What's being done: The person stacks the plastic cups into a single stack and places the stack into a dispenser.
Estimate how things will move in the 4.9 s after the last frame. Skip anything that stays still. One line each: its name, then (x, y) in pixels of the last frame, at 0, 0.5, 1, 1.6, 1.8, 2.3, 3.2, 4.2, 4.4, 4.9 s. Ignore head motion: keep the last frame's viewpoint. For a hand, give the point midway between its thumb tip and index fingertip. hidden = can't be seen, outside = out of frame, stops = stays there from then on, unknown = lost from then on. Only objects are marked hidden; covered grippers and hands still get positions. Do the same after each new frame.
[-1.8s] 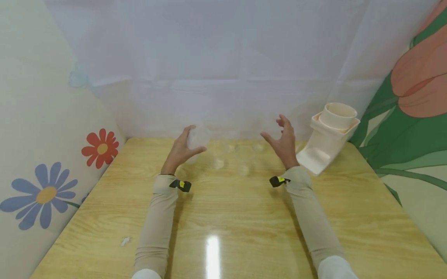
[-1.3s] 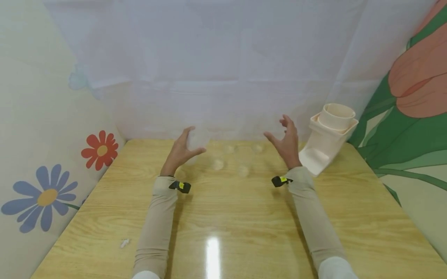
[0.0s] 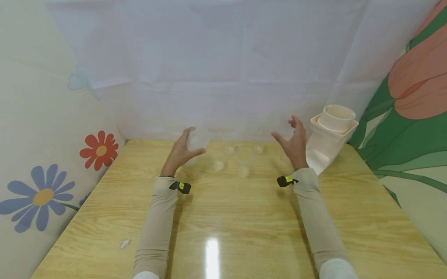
right hand: (286, 124) (287, 125) (290, 127) (292, 129) (293, 130) (293, 133) (293, 141) (290, 140) stops

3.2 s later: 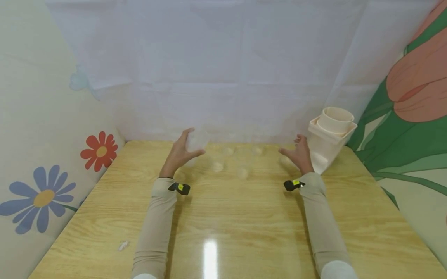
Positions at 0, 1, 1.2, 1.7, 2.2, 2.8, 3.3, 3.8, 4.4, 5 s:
clear plastic cup: (289, 153) (288, 151) (288, 150) (287, 149) (286, 147) (286, 145) (286, 144) (287, 142) (287, 139) (286, 138)
right hand: (293, 142) (290, 141) (289, 140) (287, 139) (286, 136) (287, 134) (287, 132) (288, 130) stops

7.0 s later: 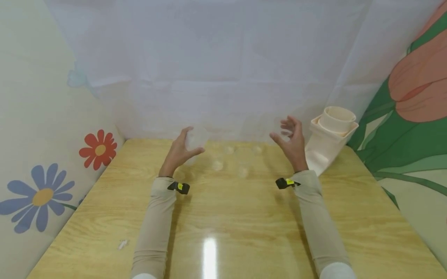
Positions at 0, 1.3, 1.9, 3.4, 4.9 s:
clear plastic cup: (281, 136) (275, 135) (274, 135) (270, 133) (262, 130)
right hand: (283, 126) (276, 126) (275, 125) (270, 124) (263, 121)

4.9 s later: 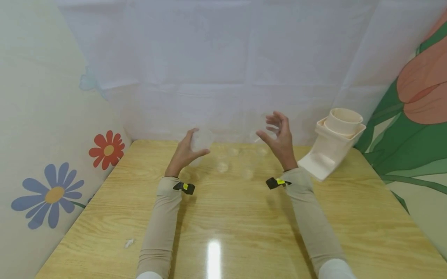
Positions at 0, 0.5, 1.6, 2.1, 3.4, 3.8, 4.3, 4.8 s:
clear plastic cup: (267, 131) (261, 130) (251, 130) (247, 129) (237, 128) (233, 127) (228, 127) (224, 125)
right hand: (269, 122) (263, 122) (252, 122) (249, 122) (239, 121) (234, 121) (231, 121) (227, 120)

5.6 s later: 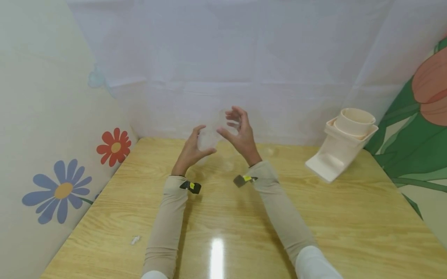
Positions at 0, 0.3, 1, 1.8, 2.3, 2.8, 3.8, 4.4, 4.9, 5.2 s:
clear plastic cup: (226, 124) (223, 124) (219, 126) (217, 130) (214, 133) (212, 136) (210, 139) stops
right hand: (227, 118) (224, 119) (221, 120) (219, 124) (216, 126) (214, 131) (214, 132) (215, 129) (217, 127) (219, 126)

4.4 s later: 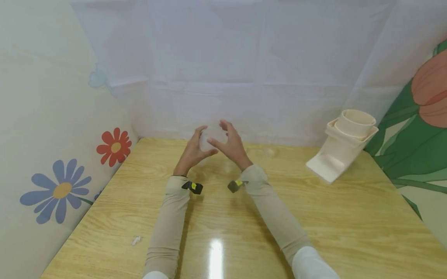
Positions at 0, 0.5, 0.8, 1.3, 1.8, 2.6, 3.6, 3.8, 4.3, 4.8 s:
right hand: (216, 129) (219, 127) (221, 127) (224, 127) (230, 127) (235, 126) (244, 127) (246, 127) (252, 129) (254, 132)

